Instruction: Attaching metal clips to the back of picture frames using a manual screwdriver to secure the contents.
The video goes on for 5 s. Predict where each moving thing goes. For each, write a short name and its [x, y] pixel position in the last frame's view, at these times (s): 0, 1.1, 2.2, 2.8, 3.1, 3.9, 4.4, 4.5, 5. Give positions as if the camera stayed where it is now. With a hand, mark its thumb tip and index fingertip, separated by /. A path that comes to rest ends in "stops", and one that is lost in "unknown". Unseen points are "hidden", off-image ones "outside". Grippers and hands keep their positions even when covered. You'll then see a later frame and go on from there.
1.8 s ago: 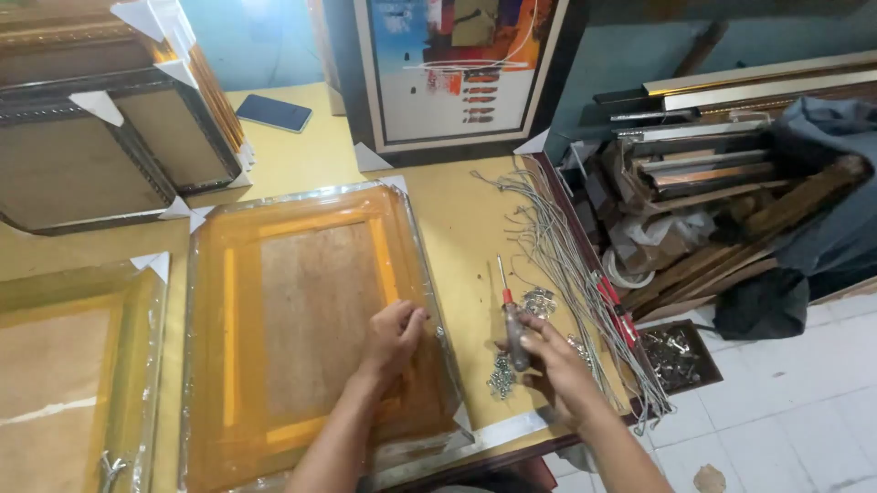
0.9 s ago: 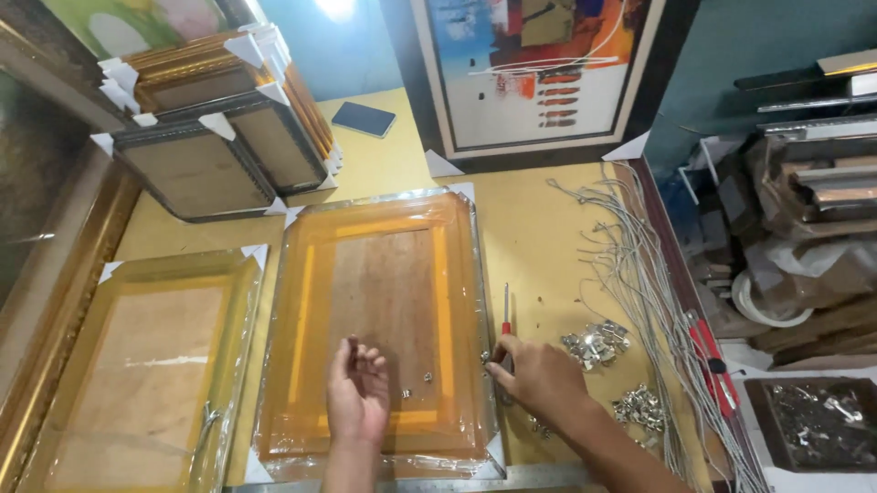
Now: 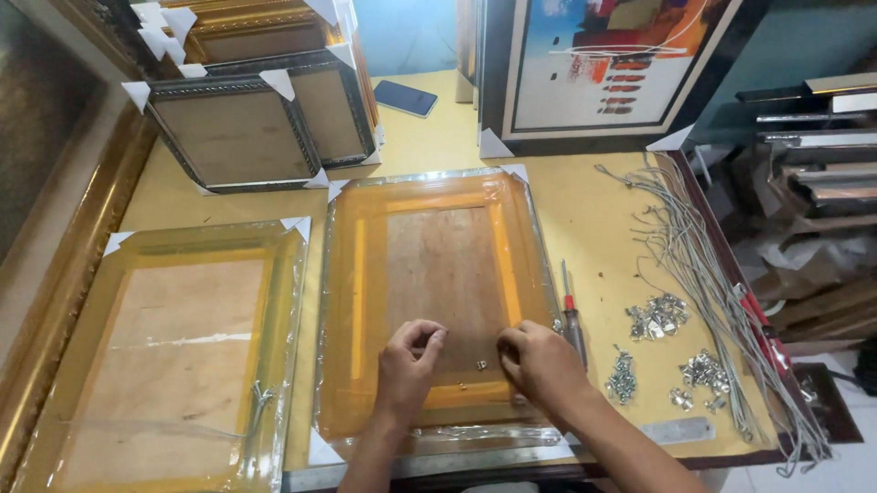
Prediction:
left hand: [443, 334]/[445, 340] [418, 366]/[420, 357] [424, 372]/[423, 363] stops
right hand: [499, 347]/[498, 350] [428, 363]/[421, 353] [433, 366]/[431, 359] stops

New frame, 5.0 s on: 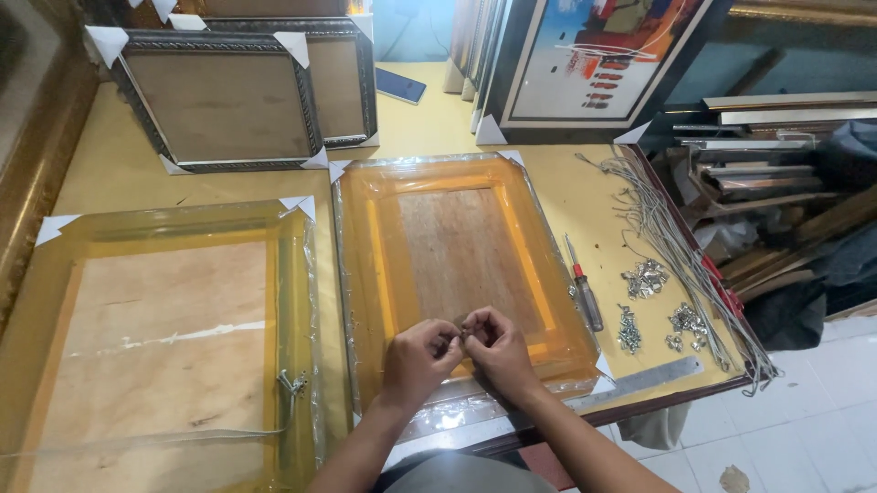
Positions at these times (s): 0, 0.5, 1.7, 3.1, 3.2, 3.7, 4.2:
left hand: [465, 343]/[460, 333] [465, 342]/[461, 332] [453, 338]/[457, 332] [452, 336]/[453, 329] stops

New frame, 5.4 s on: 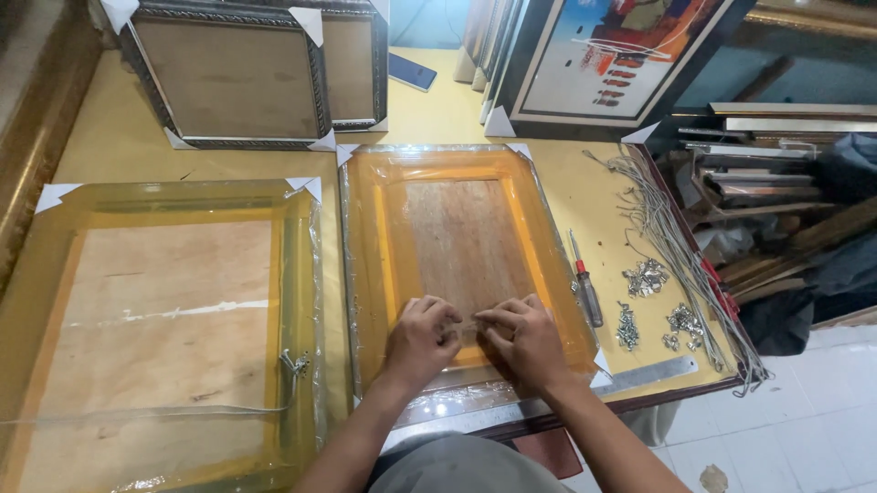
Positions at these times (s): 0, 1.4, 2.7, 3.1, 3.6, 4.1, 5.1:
small metal clip: [466, 326] [451, 305] stops
left hand: [454, 339]/[457, 325] [449, 321]/[452, 308] [446, 319]/[453, 313] [447, 321]/[450, 314] [445, 319]/[452, 312] [449, 321]/[450, 316] [453, 314]/[452, 302]
right hand: [486, 329]/[479, 321] [458, 311]/[457, 302] [457, 306]/[458, 305] [458, 308]/[456, 302] [466, 310]/[458, 307] [463, 309]/[457, 309] [459, 304]/[457, 301]

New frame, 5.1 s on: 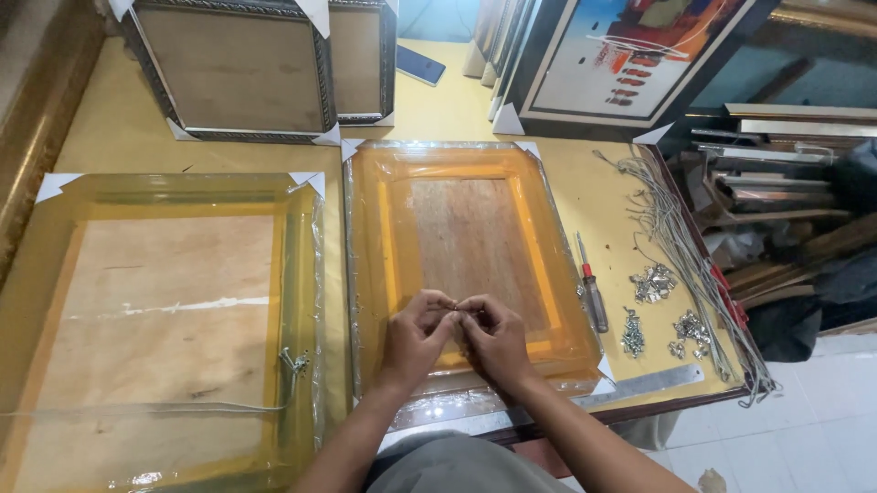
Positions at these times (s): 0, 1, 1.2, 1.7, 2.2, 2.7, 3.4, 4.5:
small metal clip: [456, 308] [456, 310] [456, 312] [462, 318] [464, 319] [464, 316] hidden [476, 306]
right hand: [461, 306]/[459, 304] [460, 313]/[457, 310] [461, 313]/[459, 309] [482, 321]/[476, 306] [471, 337]/[477, 329] [465, 326]/[465, 320] [478, 299]/[478, 297] [482, 305]/[476, 301]

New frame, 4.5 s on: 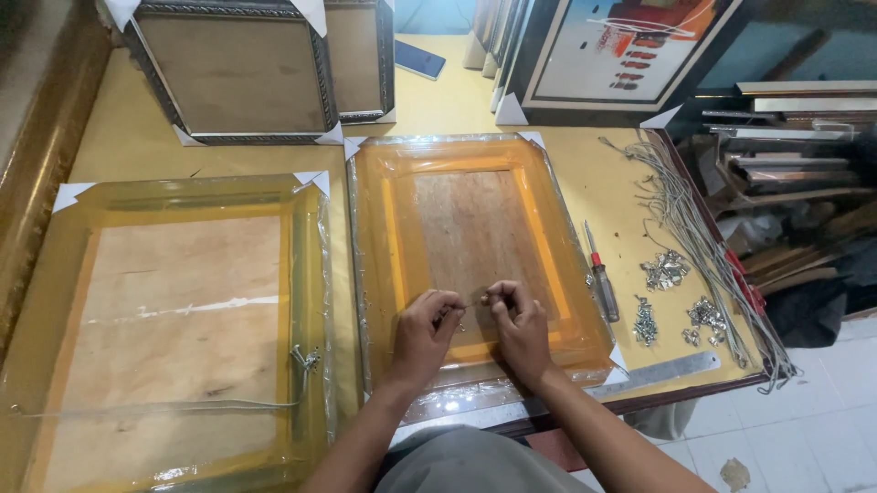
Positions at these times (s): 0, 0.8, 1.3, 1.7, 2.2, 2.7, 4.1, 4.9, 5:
small metal clip: [484, 299] [471, 302] [470, 302] [467, 304] [466, 306] [469, 307] [454, 292] [466, 295] [466, 295]
left hand: [462, 311]/[464, 309] [463, 312]/[461, 300] [463, 313]/[463, 309] [464, 313]/[463, 308] [462, 314]/[461, 310] [463, 314]/[462, 311] [447, 296]/[446, 294] [458, 301]/[459, 292] [457, 302]/[459, 293]
right hand: [490, 298]/[484, 294] [471, 310]/[472, 301] [467, 311]/[469, 296] [467, 308]/[467, 300] [467, 309]/[469, 301] [468, 311]/[473, 310] [484, 291]/[484, 297] [473, 297]/[476, 286] [474, 298]/[475, 286]

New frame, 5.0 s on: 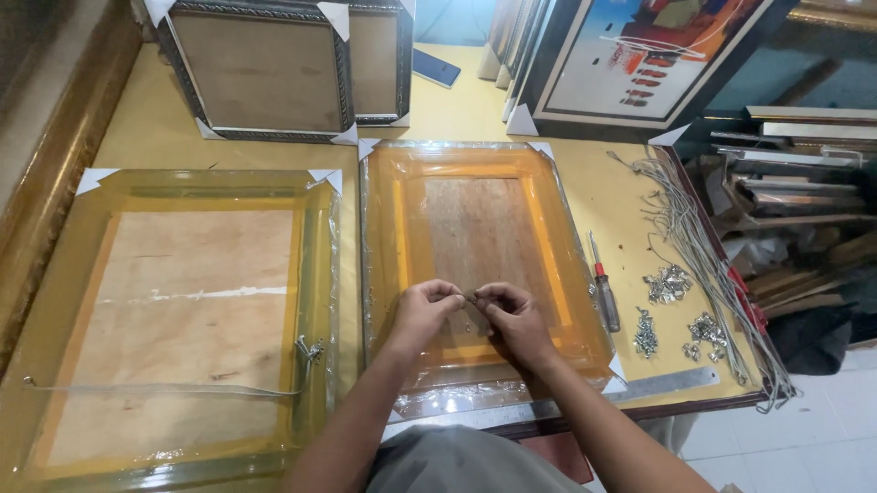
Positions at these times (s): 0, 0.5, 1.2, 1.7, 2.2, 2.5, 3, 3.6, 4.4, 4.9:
right hand: [477, 301]/[479, 290] [474, 302]/[477, 290] [477, 303]/[471, 287] [466, 329]/[472, 327] [469, 315]/[473, 320] [490, 296]/[483, 287] [486, 308]/[483, 298] [481, 308]/[480, 295] stops

